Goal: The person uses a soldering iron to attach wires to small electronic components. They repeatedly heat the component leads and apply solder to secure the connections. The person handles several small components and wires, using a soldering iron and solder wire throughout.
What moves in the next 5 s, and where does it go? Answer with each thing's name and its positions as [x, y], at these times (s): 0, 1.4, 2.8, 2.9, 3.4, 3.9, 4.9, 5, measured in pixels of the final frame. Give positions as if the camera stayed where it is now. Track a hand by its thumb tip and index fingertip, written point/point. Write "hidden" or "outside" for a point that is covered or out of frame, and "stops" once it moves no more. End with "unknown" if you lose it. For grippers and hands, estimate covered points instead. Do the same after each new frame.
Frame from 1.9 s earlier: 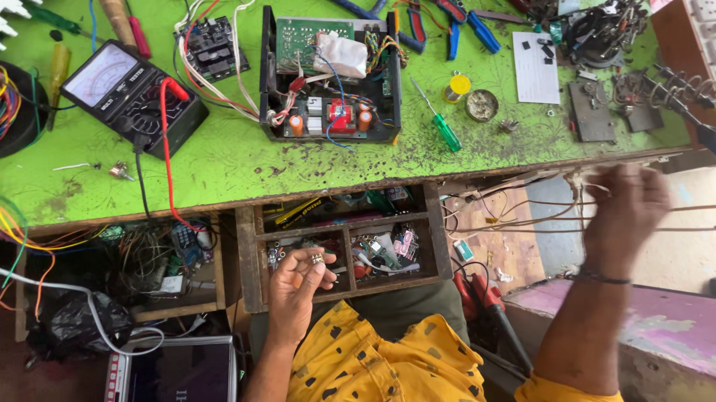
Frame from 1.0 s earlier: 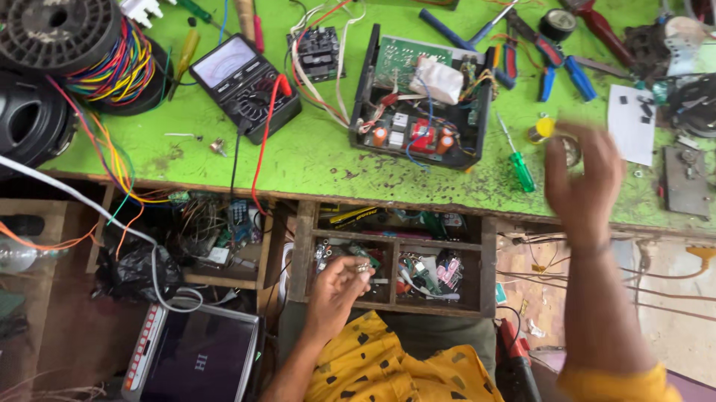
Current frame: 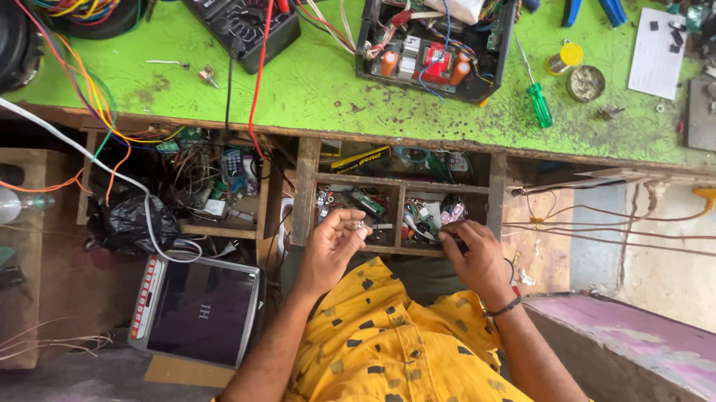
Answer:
small metal potentiometer: [359, 226] [327, 62] [344, 75] [344, 76] [375, 157] [389, 208] [392, 227] [392, 227]
flat steel tweezers: hidden hidden hidden hidden [531, 193] [451, 222] [411, 236] [412, 236]
left hand: [365, 232]/[365, 217] [335, 69]/[332, 58] [353, 89]/[345, 66] [355, 91]/[347, 69] [385, 163]/[383, 149] [396, 220]/[397, 201] [390, 231]/[402, 229] [390, 231]/[403, 229]
right hand: [443, 235]/[447, 230] [488, 144]/[492, 135] outside outside [540, 198]/[518, 195] [455, 235]/[437, 228] [416, 246]/[412, 233] [415, 246]/[411, 232]

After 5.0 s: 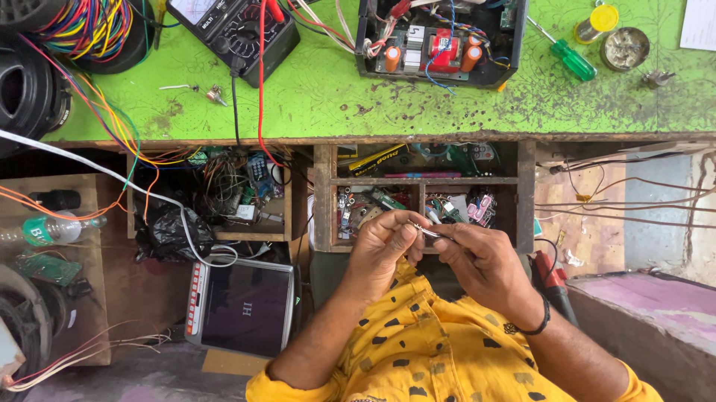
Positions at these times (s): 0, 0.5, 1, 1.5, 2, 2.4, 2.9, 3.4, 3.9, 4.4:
left hand: [411, 230]/[425, 226] [411, 230]/[425, 227] [405, 223]/[418, 222] [401, 223]/[411, 200] [404, 230]/[418, 211] [403, 230]/[417, 210] [404, 230]/[419, 214] [404, 233]/[409, 224] [405, 232]/[417, 228] [407, 232]/[415, 234]

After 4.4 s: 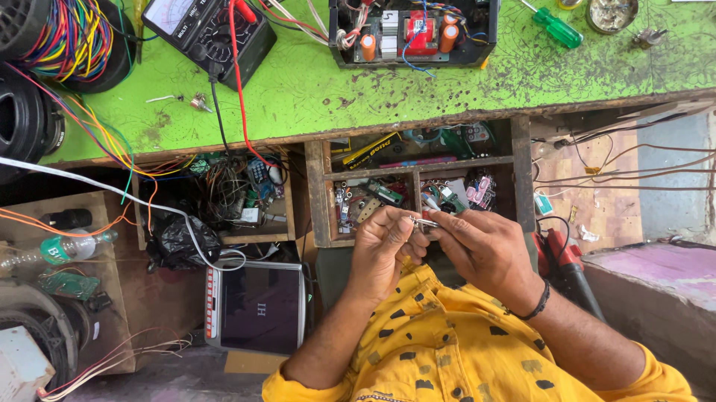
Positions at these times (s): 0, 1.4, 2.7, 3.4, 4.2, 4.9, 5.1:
flat steel tweezers: [430, 223] [428, 224] [424, 226] [426, 228] [515, 79] [540, 58] [540, 58]
left hand: [404, 221]/[414, 222] [394, 216]/[408, 222] [398, 220]/[412, 224] [398, 226]/[414, 224] [425, 242]/[410, 219] [410, 242]/[406, 220] [412, 243]/[407, 221]
right hand: [438, 235]/[431, 211] [439, 234]/[430, 207] [442, 239]/[428, 214] [442, 240]/[428, 212] [521, 98]/[524, 88] [432, 237]/[431, 217] [429, 240]/[433, 220]

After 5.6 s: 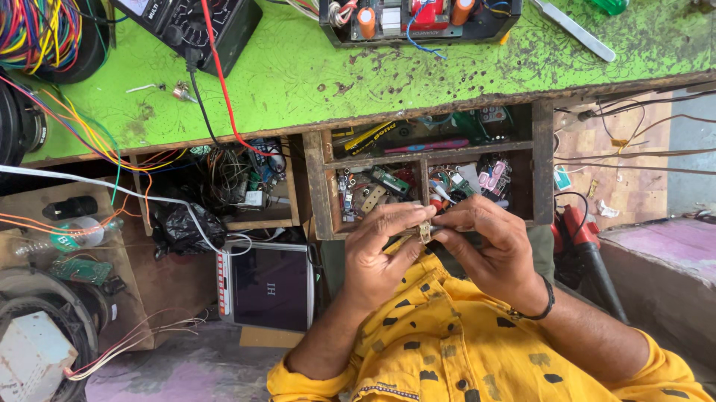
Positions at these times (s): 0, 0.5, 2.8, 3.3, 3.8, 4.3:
small metal potentiometer: [425, 231] [429, 232] [386, 204] [415, 198] [416, 201] [414, 205]
blue-handled wire cutters: hidden hidden outside [444, 217] [446, 220] [443, 225]
left hand: [422, 238]/[422, 212] [431, 237]/[425, 213] [390, 215]/[398, 195] [410, 205]/[422, 181] [415, 212]/[421, 188] [414, 215]/[420, 193]
right hand: [436, 234]/[440, 219] [438, 231]/[434, 225] outside [452, 216]/[455, 173] [448, 222]/[452, 178] [443, 226]/[447, 183]

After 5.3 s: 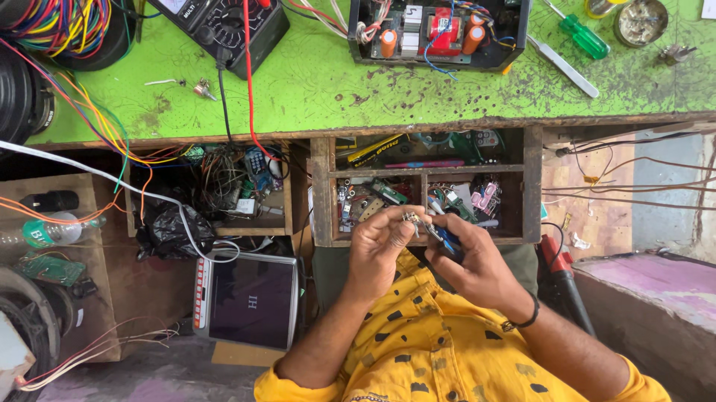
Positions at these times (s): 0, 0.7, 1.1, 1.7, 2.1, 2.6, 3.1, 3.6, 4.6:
small metal potentiometer: [412, 219] [405, 228] [412, 201] [441, 80] [440, 78] [420, 64] [408, 75] [419, 67] [424, 55]
blue-handled wire cutters: [444, 240] hidden hidden outside stops
yellow solder wire spool: [604, 4] [604, 4] [604, 4] [604, 4] [604, 4] [604, 4] [604, 4] [521, 74] [526, 68]
left hand: [409, 225]/[421, 212] [409, 240]/[406, 218] [418, 214]/[413, 189] [439, 93]/[446, 65] [442, 96]/[446, 64] [418, 78]/[422, 54] [402, 85]/[410, 66] [410, 76]/[421, 57] [424, 66]/[430, 49]

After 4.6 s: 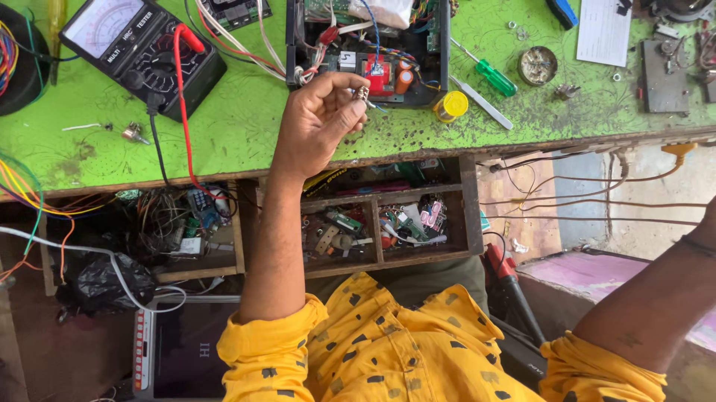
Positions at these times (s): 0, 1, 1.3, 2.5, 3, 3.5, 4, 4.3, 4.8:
small metal potentiometer: [361, 94] [362, 98] [370, 105] [376, 103] [377, 102] stops
blue-handled soldering iron: hidden [656, 95] [642, 90] [577, 159] [575, 157] [557, 155] [517, 147] stops
left hand: [362, 104]/[367, 88] [360, 109]/[366, 95] [370, 119]/[371, 102] [378, 118]/[376, 95] [376, 118]/[376, 94] [380, 115]/[383, 90] stops
right hand: [702, 138]/[680, 133] [686, 95]/[676, 93] [657, 87]/[660, 88] [607, 150]/[599, 154] [604, 149]/[600, 153] [575, 164]/[593, 151] [520, 149]/[541, 135] [517, 149]/[539, 140] [529, 145]/[540, 136]

